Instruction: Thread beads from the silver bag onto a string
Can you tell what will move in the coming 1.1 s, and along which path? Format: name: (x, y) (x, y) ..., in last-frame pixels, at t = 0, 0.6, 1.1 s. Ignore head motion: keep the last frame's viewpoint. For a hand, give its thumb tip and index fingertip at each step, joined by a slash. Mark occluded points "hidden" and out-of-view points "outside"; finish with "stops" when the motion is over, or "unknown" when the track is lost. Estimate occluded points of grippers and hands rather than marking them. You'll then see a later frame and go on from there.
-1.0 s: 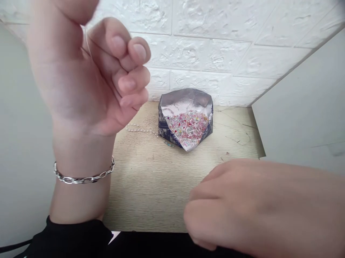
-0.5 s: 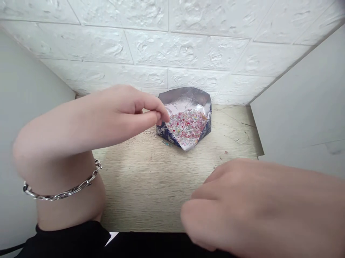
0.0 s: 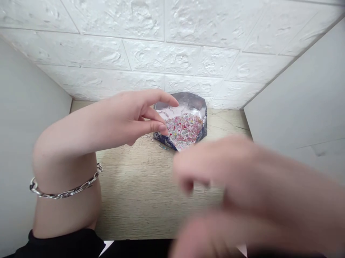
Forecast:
thin clear string: (167, 127) (174, 109) (171, 99)
left hand: (164, 125)/(177, 108) (168, 110)/(180, 86) (161, 104)/(174, 98)
right hand: (168, 181)/(193, 177) (179, 114)/(179, 126) (183, 108)/(181, 121)

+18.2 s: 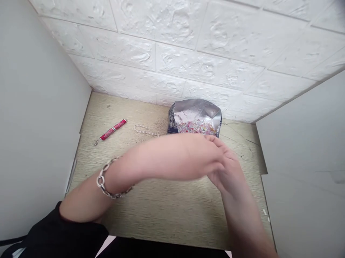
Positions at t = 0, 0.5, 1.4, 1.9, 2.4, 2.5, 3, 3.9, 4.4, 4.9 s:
small silvery bead: hidden (230, 148) (229, 148) (225, 150) (224, 151) (223, 151) (223, 151) hidden hidden hidden
left hand: (217, 163)/(207, 176) (222, 142)/(208, 152) (220, 144)/(211, 153) (217, 146)/(208, 156) (214, 147)/(206, 156) (213, 147)/(203, 156) (213, 147)/(201, 156) (222, 152)/(210, 162) (235, 157)/(220, 159) (243, 154)/(226, 158)
right hand: (212, 144)/(209, 144) (231, 151)/(233, 148) (229, 148)/(228, 145) (225, 149)/(223, 146) (223, 150)/(222, 147) (223, 149)/(222, 147) (224, 149)/(222, 146) (220, 156)/(222, 150) (229, 154)/(230, 149) (237, 153)/(233, 150)

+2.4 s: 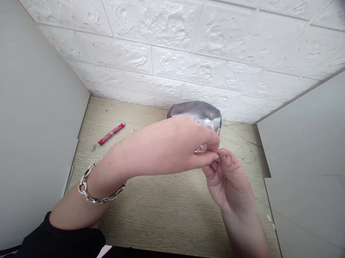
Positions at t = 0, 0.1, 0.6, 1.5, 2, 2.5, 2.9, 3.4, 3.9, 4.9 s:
thin clear string: (220, 152) (220, 152) (221, 152) hidden hidden hidden hidden (235, 152) hidden hidden
left hand: (212, 154)/(204, 163) (212, 154)/(201, 163) (211, 154)/(200, 163) (222, 160)/(209, 170) (235, 165)/(220, 166) (244, 162)/(226, 165) (243, 160)/(225, 164) (241, 161)/(221, 164) (231, 157)/(216, 165) (220, 164)/(211, 173)
right hand: (222, 156)/(222, 154) (222, 156)/(221, 153) (224, 156)/(221, 152) (220, 163)/(221, 157) (229, 161)/(229, 156) (237, 159)/(233, 157) (234, 158)/(233, 156) (237, 161)/(236, 155) (222, 160)/(224, 156) (216, 171)/(215, 152)

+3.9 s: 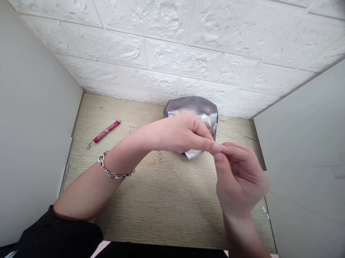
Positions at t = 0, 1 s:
left hand: (225, 151)/(210, 160) (213, 159)/(204, 167)
right hand: (216, 154)/(218, 150) (210, 166)/(209, 146)

